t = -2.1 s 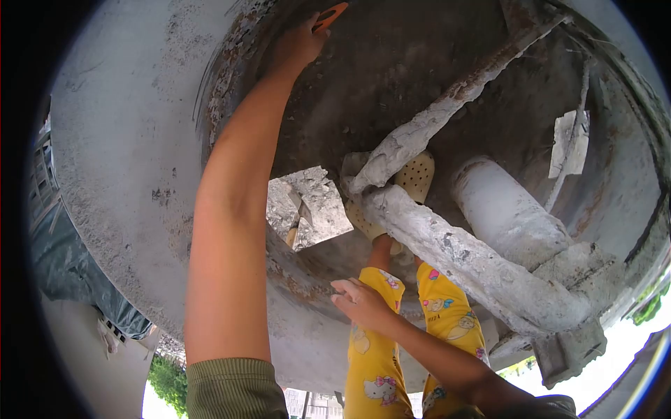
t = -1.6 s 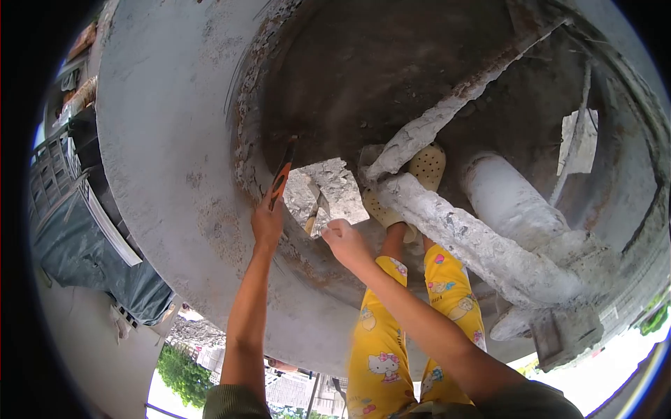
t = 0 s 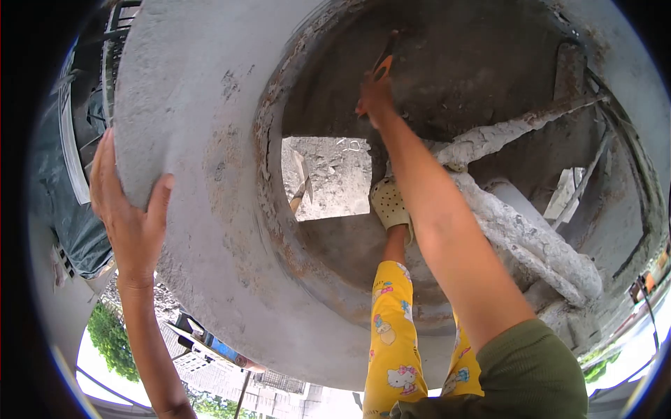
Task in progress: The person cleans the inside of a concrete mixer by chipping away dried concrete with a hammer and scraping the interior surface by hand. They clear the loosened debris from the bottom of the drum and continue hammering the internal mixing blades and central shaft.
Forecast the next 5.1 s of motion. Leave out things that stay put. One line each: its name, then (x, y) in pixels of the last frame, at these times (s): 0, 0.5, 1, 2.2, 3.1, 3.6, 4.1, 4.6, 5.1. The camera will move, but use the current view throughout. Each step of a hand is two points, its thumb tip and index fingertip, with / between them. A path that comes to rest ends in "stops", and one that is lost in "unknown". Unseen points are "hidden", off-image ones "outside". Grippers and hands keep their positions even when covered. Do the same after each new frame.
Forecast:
claw hammer with orange and black handle: (382, 71) (317, 178) (298, 187) (337, 169) (381, 229) (453, 131) (475, 184) (539, 216) (551, 194)
left hand: (159, 171)/(116, 133) (157, 177)/(125, 149) (156, 182)/(133, 163) (156, 178)/(130, 166) (154, 173)/(126, 157) (161, 165)/(122, 153) (177, 179)/(158, 204) (446, 102)/(451, 87) (428, 137)/(436, 134)
right hand: (368, 72)/(374, 81) (305, 194)/(317, 195) (298, 222)/(311, 200) (333, 206)/(342, 194) (368, 268)/(379, 253) (445, 190)/(449, 175) (455, 236)/(465, 210) (459, 299)/(480, 268) (472, 290)/(470, 278)

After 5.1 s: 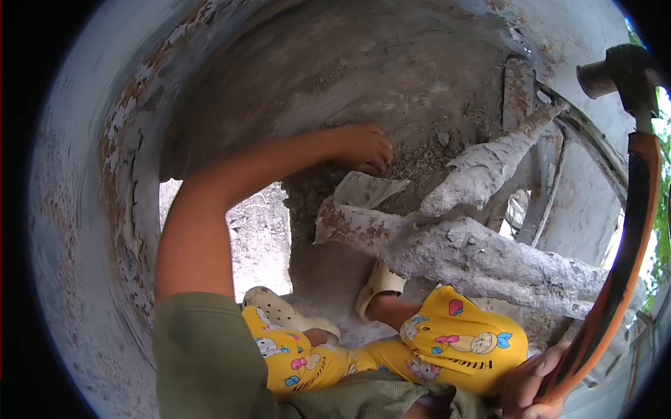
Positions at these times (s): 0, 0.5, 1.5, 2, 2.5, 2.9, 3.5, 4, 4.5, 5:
claw hammer with orange and black handle: (637, 215) (634, 242) (620, 259) (574, 257) hidden outside (374, 13) (388, 18) (401, 11) (290, 52)
left hand: (373, 174)/(382, 169) (299, 182)/(299, 174) (300, 237)/(286, 229) (298, 154)/(311, 127) (265, 138)/(246, 103) (230, 136)/(208, 110) (228, 135)/(208, 111) (221, 136)/(204, 114) (224, 133)/(208, 112) (219, 135)/(201, 117)
right hand: (545, 388)/(543, 376) (523, 414)/(546, 371) outside/(539, 374) (498, 414)/(512, 357) unknown

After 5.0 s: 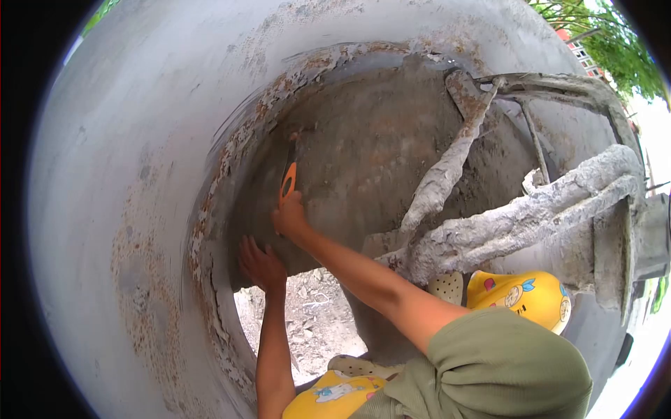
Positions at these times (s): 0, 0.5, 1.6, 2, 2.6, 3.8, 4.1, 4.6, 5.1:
claw hammer with orange and black handle: (289, 176) (289, 166) (311, 186) (309, 182) (344, 116) (326, 152) (338, 168) (347, 140) (338, 159)
left hand: (267, 247)/(250, 239) (263, 249)/(251, 240) (353, 279)/(337, 275) (321, 269)/(304, 266) (288, 260)/(248, 237) stops
right hand: (278, 211)/(289, 201) (273, 194)/(285, 186) (323, 209)/(327, 195) (323, 213)/(329, 198) (322, 119)/(327, 125) (304, 161)/(309, 164) (318, 177)/(325, 178) (320, 141)/(326, 143) (317, 168)/(324, 169)

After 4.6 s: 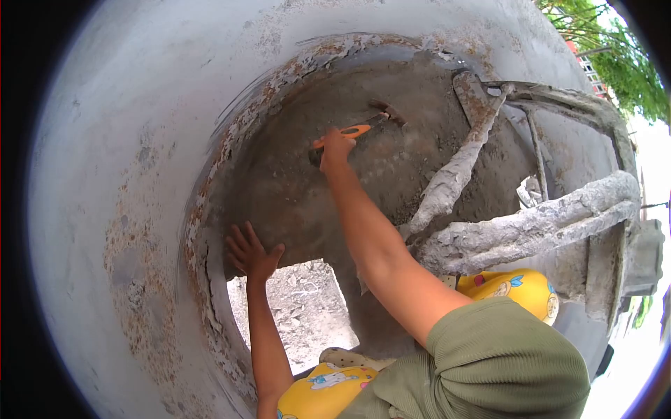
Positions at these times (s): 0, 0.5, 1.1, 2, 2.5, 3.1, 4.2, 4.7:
claw hammer with orange and black handle: (354, 131) (344, 150) (353, 157) (310, 187) (322, 199) (340, 117) (308, 181) (283, 224)
right hand: (327, 130)/(332, 132) (322, 158)/(328, 159) (328, 161)/(334, 164) (286, 196)/(293, 200) (299, 200)/(305, 201) (319, 115)/(321, 120) (285, 197)/(289, 197) (269, 240)/(275, 241)

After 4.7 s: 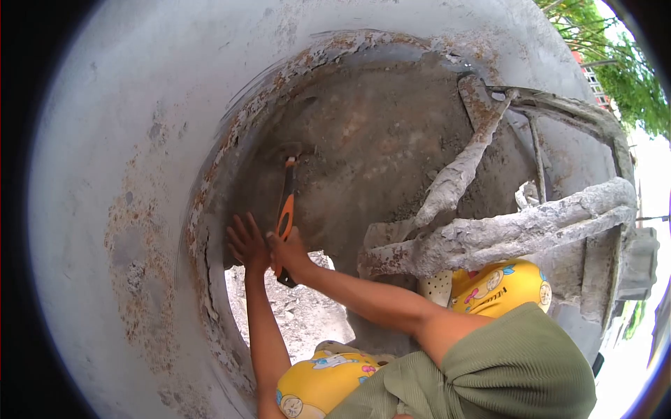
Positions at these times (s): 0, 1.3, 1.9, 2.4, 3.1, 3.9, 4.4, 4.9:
claw hammer with orange and black handle: (286, 214) (343, 148) (347, 114) (353, 125) (347, 135) (354, 167) (381, 130) (378, 144)
right hand: (272, 229)/(277, 230) (324, 145)/(326, 147) (331, 114)/(321, 118) (339, 123)/(323, 126) (331, 130)/(314, 133) (340, 156)/(325, 160) (367, 120)/(352, 120) (360, 140)/(347, 144)

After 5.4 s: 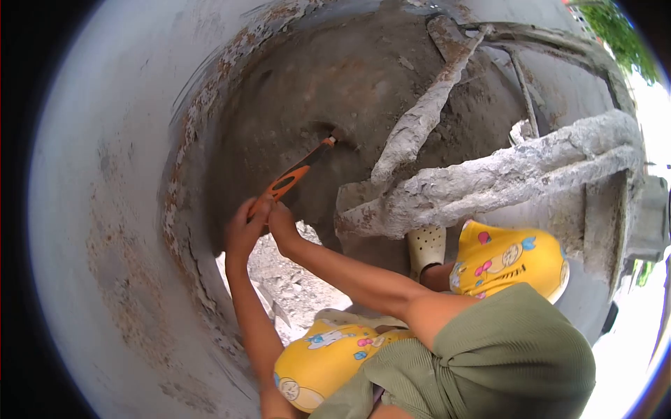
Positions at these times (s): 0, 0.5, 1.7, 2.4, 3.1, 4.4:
claw hammer with orange and black handle: (289, 179) (267, 194) (303, 152) (388, 112) (416, 123) (422, 253)
left hand: (264, 206)/(257, 202) (258, 220)/(240, 220) (295, 162)/(274, 187) (389, 113)/(400, 131) (245, 174)/(229, 168) (237, 179)/(224, 174)
right hand: (268, 196)/(260, 205) (293, 233)/(290, 235) (385, 259)/(390, 263) (409, 161)/(411, 165) (434, 163)/(441, 154) (423, 273)/(435, 253)

